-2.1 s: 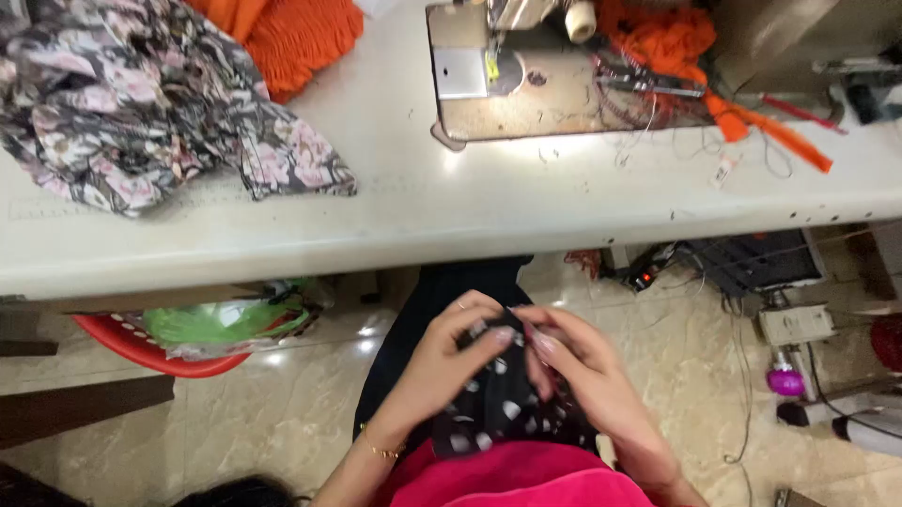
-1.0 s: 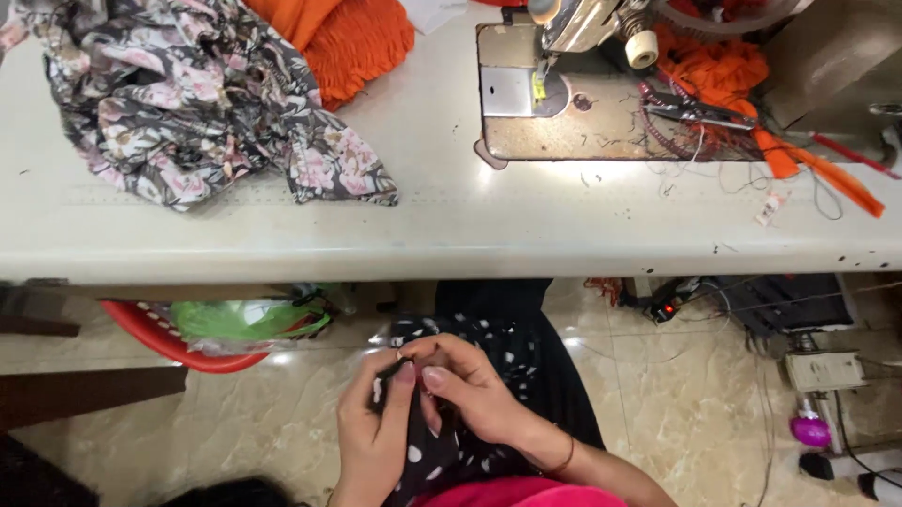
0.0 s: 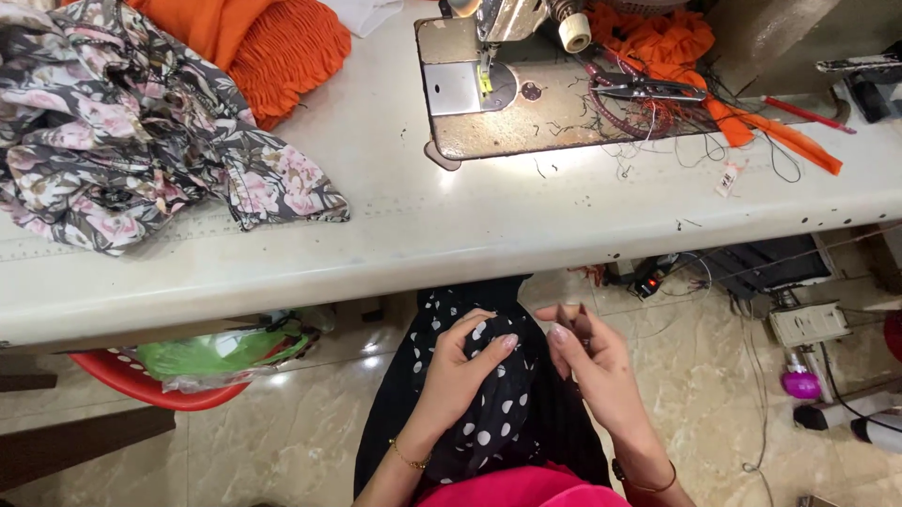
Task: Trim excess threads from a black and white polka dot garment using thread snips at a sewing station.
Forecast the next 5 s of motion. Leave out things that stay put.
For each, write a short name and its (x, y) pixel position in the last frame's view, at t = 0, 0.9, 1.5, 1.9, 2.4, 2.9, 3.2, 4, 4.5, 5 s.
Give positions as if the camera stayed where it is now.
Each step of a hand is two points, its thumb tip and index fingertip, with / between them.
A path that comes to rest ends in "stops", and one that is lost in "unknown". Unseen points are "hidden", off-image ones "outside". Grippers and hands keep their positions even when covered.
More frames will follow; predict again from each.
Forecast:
pink-handled thread snips: (575, 338) (548, 316) (568, 323) (553, 316) (535, 341) (532, 337) (529, 339) (533, 340) (554, 369) (552, 367)
left hand: (512, 341)/(510, 335) (504, 343)/(507, 336) (485, 322)/(500, 325) (502, 326)/(505, 325) stops
right hand: (556, 330)/(541, 314) (547, 303)/(523, 296) (537, 316)/(533, 329) (548, 317)/(545, 287) (529, 345)/(514, 316) (528, 343)/(514, 313) (526, 342)/(509, 318) (529, 339)/(511, 325) (539, 328)/(514, 322) (538, 330)/(510, 319)

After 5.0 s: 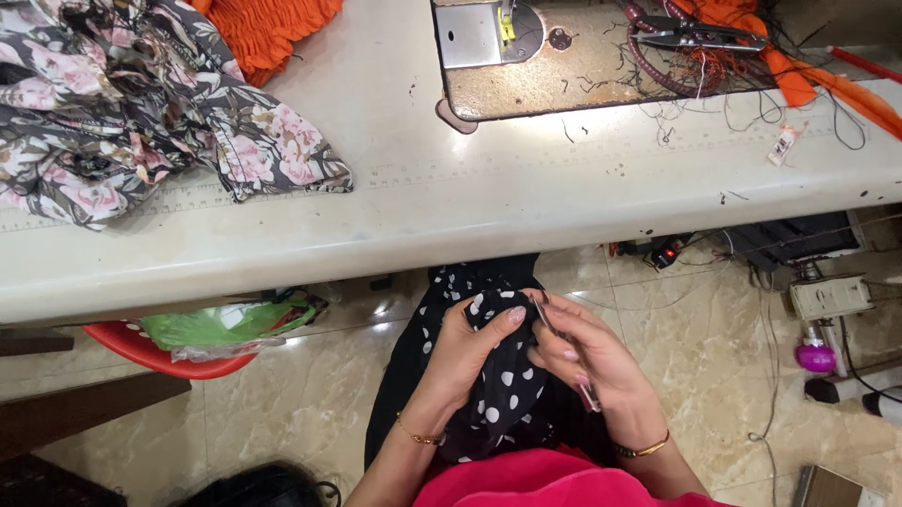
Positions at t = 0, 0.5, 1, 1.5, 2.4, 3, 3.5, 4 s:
pink-handled thread snips: (565, 352) (562, 355) (558, 350) (557, 354) (573, 318) (563, 316) (569, 312) (574, 302)
right hand: (552, 311)/(522, 300) (547, 311)/(518, 304) (543, 311)/(513, 303) (543, 306)/(514, 308) (546, 312)/(534, 308) (540, 308)/(540, 309) (535, 307)/(533, 313) (548, 293)/(547, 309)

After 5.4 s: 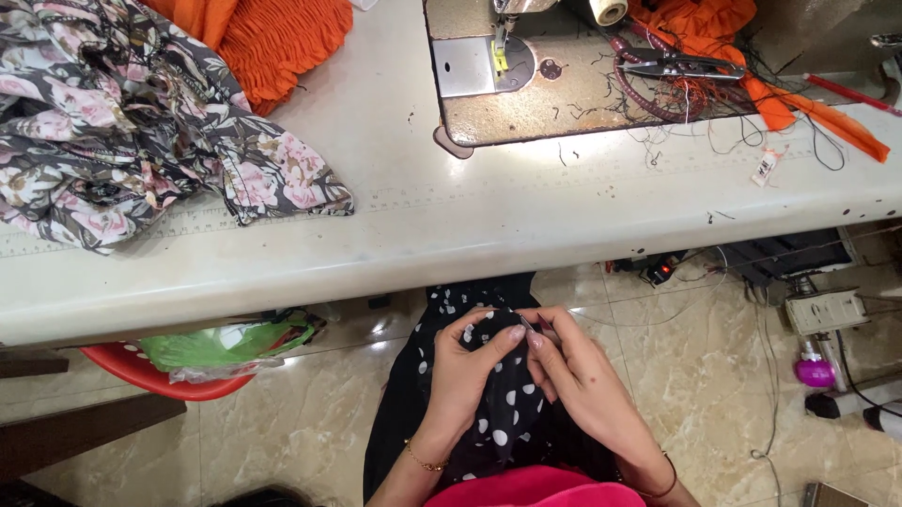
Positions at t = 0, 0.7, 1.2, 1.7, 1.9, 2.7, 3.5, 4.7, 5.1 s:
right hand: (534, 340)/(519, 322) (540, 344)/(525, 297) (540, 345)/(528, 312) (538, 345)/(526, 313) (540, 342)/(528, 317) (542, 342)/(524, 319) (528, 339)/(513, 315) (533, 340)/(519, 315) (535, 336)/(521, 319)

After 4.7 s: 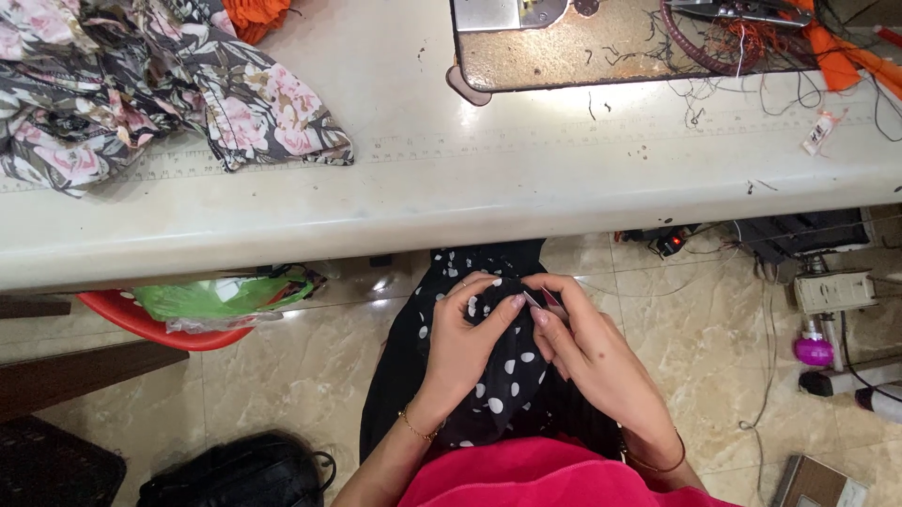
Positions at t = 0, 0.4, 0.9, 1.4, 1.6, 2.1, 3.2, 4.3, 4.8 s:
pink-handled thread snips: (545, 306) (546, 306) (564, 338) (574, 313) (579, 301) (569, 302) (599, 290) (589, 311) (581, 309)
left hand: (520, 300)/(512, 291) (520, 297)/(516, 297) (520, 298)/(520, 299) (528, 307)/(524, 306) (527, 306)/(522, 303) (529, 311)/(516, 296) stops
right hand: (540, 313)/(526, 285) (542, 309)/(527, 290) (552, 298)/(525, 289) (569, 278)/(544, 277) (548, 296)/(542, 291) (543, 299)/(551, 290) (564, 287)/(563, 297) (554, 303)/(553, 291) (549, 299)/(551, 295)

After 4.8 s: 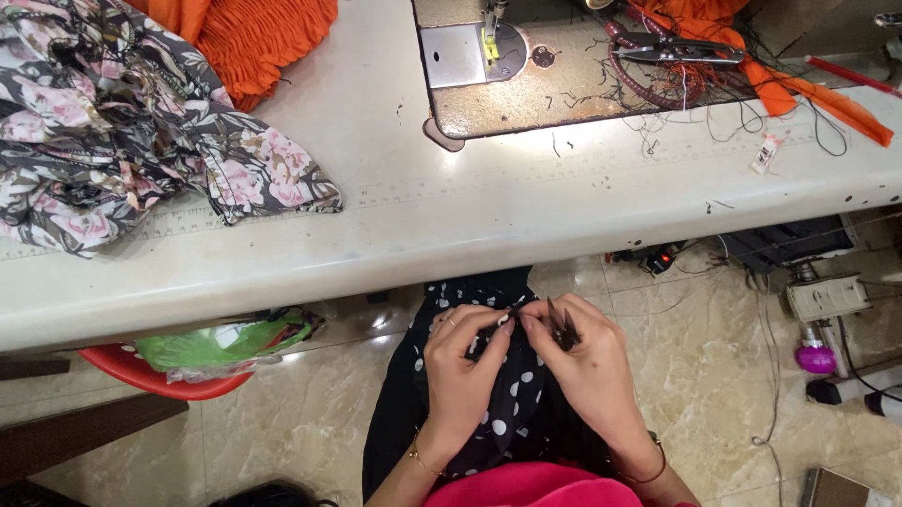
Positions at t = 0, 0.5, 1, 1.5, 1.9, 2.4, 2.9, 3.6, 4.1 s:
black and white polka dot garment: (510, 389) (499, 394) (491, 398) (492, 391) (492, 384) (494, 395) (506, 389) stops
pink-handled thread snips: (562, 328) (558, 347) (558, 352) (582, 329) (584, 306) (556, 341) (571, 333) (565, 329) (591, 327)
left hand: (506, 327)/(502, 317) (507, 325)/(514, 319) (514, 334)/(517, 338) (498, 327)/(507, 320) (485, 313)/(485, 310) (498, 324)/(507, 352) (504, 328)/(502, 344) (513, 337)/(508, 343) (513, 336)/(504, 346)
right hand: (531, 321)/(534, 317) (536, 323)/(537, 328) (536, 328)/(537, 337) (578, 289)/(553, 290) (545, 307)/(550, 299) (526, 357)/(518, 344) (537, 327)/(538, 310) (530, 323)/(526, 305) (576, 303)/(566, 303)

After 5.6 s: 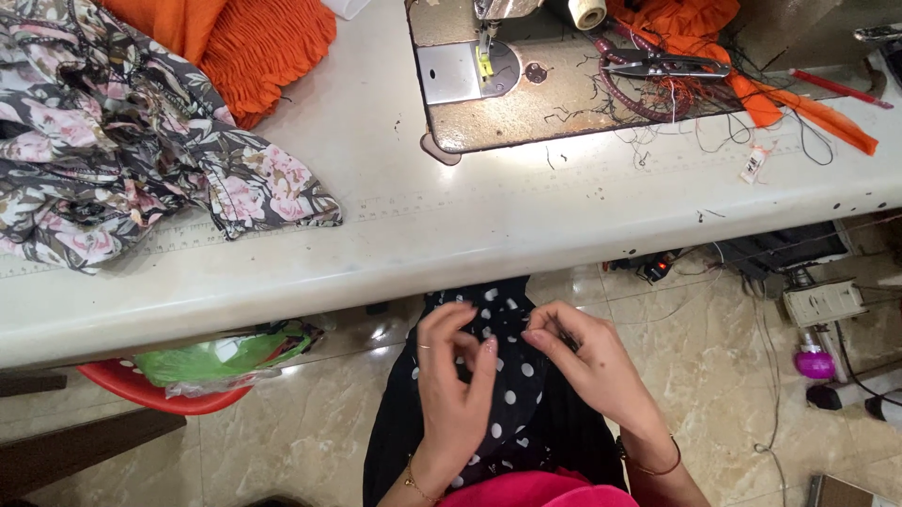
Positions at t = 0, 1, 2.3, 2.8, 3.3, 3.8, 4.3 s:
pink-handled thread snips: (562, 335) (561, 346) (562, 326) (564, 320) (563, 318) (538, 338) (533, 343)
left hand: (490, 340)/(474, 321) (500, 337)/(502, 337) (508, 350)/(498, 307) (500, 336)/(502, 331) stops
right hand: (532, 331)/(538, 331) (532, 346)/(540, 338) (527, 332)/(529, 322) (534, 319)/(535, 324) (537, 318)/(537, 327) (535, 350)/(514, 309) (527, 354)/(511, 315)

